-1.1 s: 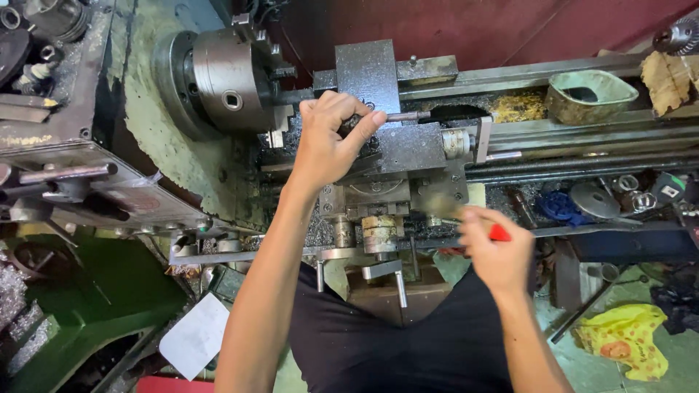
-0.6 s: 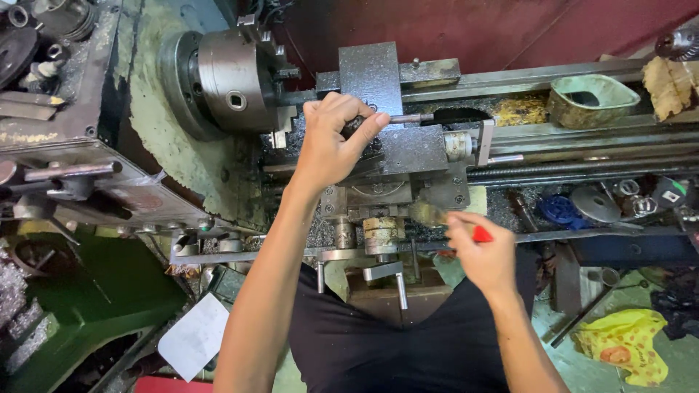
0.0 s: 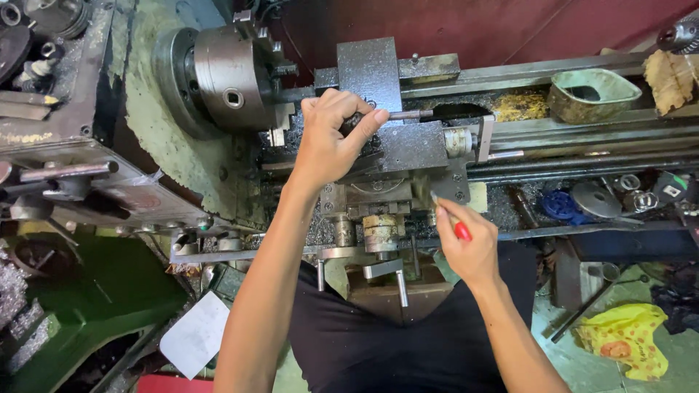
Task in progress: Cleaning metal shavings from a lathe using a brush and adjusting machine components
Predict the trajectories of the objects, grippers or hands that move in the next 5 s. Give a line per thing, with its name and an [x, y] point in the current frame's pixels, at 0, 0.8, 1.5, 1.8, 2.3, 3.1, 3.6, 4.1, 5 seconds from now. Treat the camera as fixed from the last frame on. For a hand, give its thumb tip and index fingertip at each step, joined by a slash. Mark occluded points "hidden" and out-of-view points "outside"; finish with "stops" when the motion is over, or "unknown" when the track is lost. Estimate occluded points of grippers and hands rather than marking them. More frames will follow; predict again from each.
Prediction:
small brush with red-tipped handle: [444, 212] [449, 213] [448, 218] [486, 214] [469, 201] [490, 194] [473, 202] [491, 206] [494, 204]
right hand: [442, 212]/[438, 205] [445, 215]/[443, 208] [452, 217]/[448, 212] [482, 213]/[478, 208] [475, 202]/[471, 197] [488, 193]/[486, 186] [476, 199]/[472, 194] [493, 202]/[489, 197] [500, 202]/[494, 198]

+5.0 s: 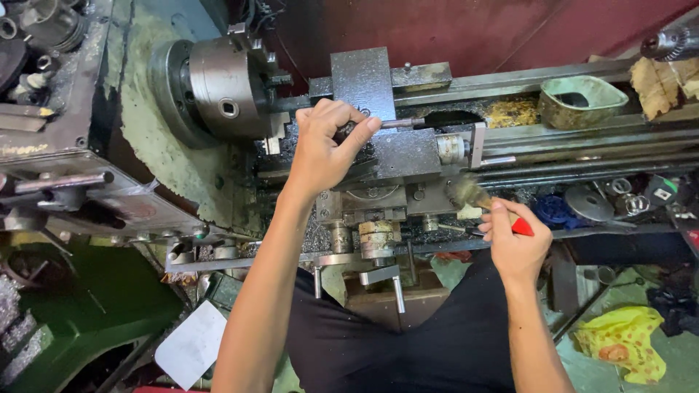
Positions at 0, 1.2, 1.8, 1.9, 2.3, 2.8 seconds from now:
small brush with red-tipped handle: [490, 207] [485, 174] [430, 163] [440, 163] [436, 166] [430, 167]
right hand: [496, 206]/[490, 202] [481, 176]/[476, 175] [434, 158]/[424, 159] [448, 154]/[437, 156] [440, 158]/[431, 165] [436, 161]/[425, 165]

